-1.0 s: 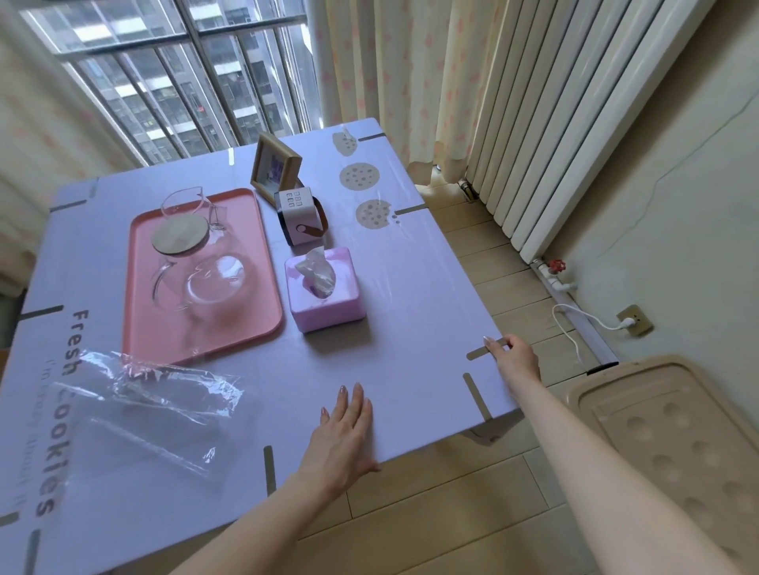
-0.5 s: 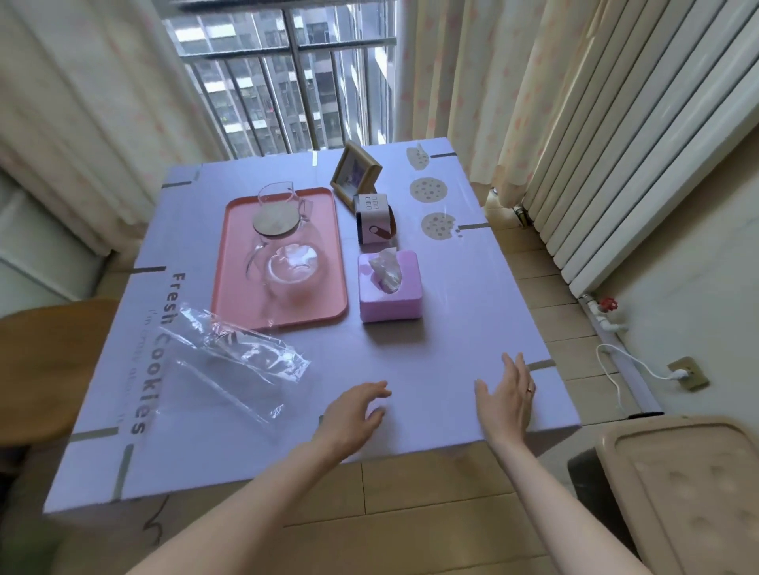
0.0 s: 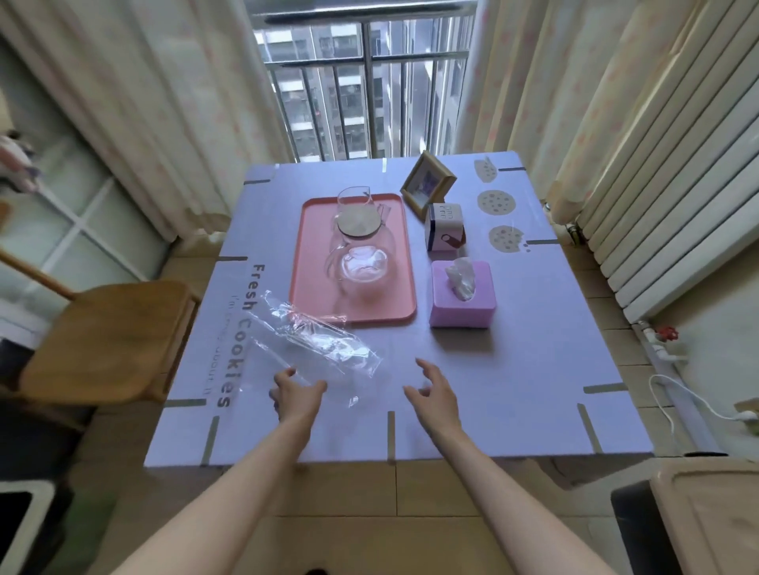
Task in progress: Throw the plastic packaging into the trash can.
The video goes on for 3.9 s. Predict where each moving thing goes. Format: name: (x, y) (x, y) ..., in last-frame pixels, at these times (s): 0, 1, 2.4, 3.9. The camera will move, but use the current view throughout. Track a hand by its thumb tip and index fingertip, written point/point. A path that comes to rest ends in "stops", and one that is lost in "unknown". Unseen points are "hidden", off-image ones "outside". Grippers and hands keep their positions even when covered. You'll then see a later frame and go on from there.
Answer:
clear plastic packaging: (311, 353) (284, 346) outside outside
left hand: (322, 384)/(294, 373) (262, 363)/(259, 354) outside outside
right hand: (408, 387)/(417, 360) (341, 353)/(367, 344) outside/(9, 403) outside

